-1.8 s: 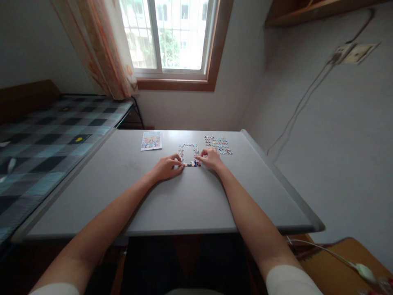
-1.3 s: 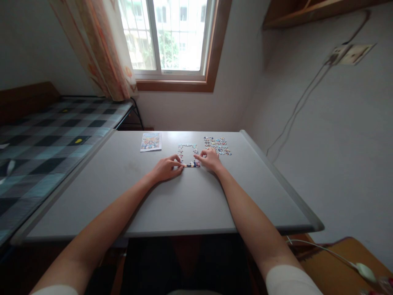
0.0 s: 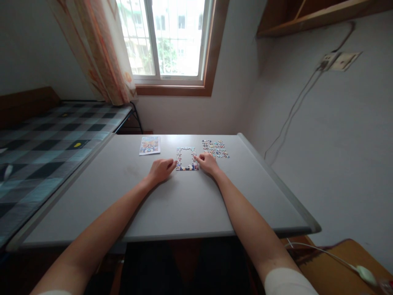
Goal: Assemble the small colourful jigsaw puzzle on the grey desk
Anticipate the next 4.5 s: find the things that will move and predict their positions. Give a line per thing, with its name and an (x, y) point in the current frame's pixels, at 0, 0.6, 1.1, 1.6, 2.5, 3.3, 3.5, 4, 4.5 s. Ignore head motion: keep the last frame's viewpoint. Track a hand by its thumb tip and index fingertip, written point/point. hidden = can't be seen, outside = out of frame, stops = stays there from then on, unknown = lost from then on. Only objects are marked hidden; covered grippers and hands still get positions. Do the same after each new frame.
small teal and dark jigsaw piece: hidden hidden hidden hidden (216, 143) (198, 142) (193, 149) (189, 158) (187, 163)
left hand: (177, 163)/(172, 170) (177, 166)/(170, 174) (177, 167)/(169, 174) (177, 167)/(169, 174) (176, 167)/(170, 173) (177, 167)/(170, 173) (176, 167)/(170, 173) (178, 168)/(180, 168) (181, 174)/(185, 172)
right hand: (195, 157)/(198, 163) (195, 157)/(197, 163) (210, 150)/(202, 154) (215, 146)/(212, 147) (214, 143)/(217, 142) (197, 141)/(199, 140) (193, 149)/(193, 148) (189, 158)/(188, 158) (188, 163)/(185, 163)

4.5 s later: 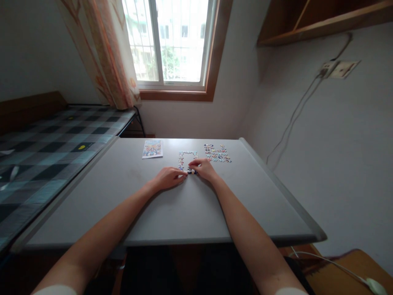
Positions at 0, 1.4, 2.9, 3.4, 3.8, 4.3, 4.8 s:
left hand: (183, 177)/(188, 176) (184, 177)/(187, 176) (184, 177)/(187, 176) (183, 174)/(186, 172) (180, 171)/(181, 167) stops
right hand: (190, 167)/(188, 167) (190, 168)/(188, 168) (191, 169)/(190, 170) (198, 159)/(197, 160) (199, 159)/(198, 160) (197, 161)/(195, 163) (197, 157)/(196, 158)

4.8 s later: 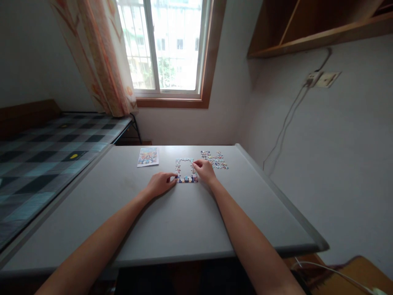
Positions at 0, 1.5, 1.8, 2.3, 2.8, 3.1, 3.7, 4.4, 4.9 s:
small navy and white jigsaw piece: (208, 152) (208, 148) (197, 149) (195, 165) (183, 173) (182, 174) (181, 175) (185, 169) (186, 169)
right hand: (194, 164)/(192, 165) (207, 149)/(207, 147) (197, 148)/(197, 148) (195, 164)/(194, 163) (185, 173)/(182, 172) (183, 174)/(181, 174) (183, 176)/(180, 175) (186, 170)/(183, 167) (186, 167)/(186, 166)

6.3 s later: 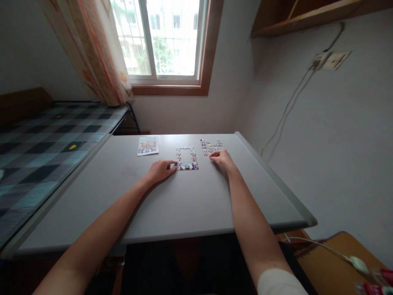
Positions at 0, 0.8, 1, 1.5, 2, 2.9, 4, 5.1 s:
small dark blue jigsaw piece: (201, 140) (201, 140) (201, 140) (201, 140) (201, 136) (184, 158) (182, 159) (182, 166)
right hand: (210, 159)/(209, 158) (212, 149)/(211, 148) (208, 143)/(209, 144) (201, 139)/(205, 140) (200, 138)/(201, 137) (186, 157)/(184, 157) (186, 159)/(182, 159) (186, 164)/(182, 165)

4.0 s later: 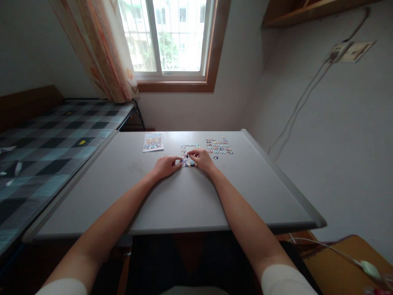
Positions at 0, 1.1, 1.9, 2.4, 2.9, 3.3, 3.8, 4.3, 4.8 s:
right hand: (190, 156)/(187, 156) (190, 162)/(187, 162) (191, 160)/(188, 161) (190, 160)/(187, 162) (191, 161)/(189, 162) (203, 146)/(201, 147) (215, 152)/(214, 152) (214, 159)/(216, 157) (211, 156)/(210, 153)

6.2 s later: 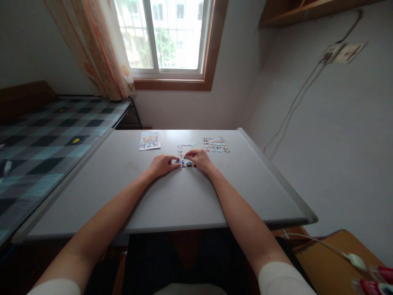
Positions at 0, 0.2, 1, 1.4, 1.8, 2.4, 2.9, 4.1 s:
right hand: (186, 157)/(184, 157) (185, 158)/(183, 159) (186, 158)/(184, 155) (185, 158)/(182, 158) (185, 159)/(181, 158) (186, 156)/(182, 156) (185, 158)/(182, 158) (195, 156)/(190, 157)

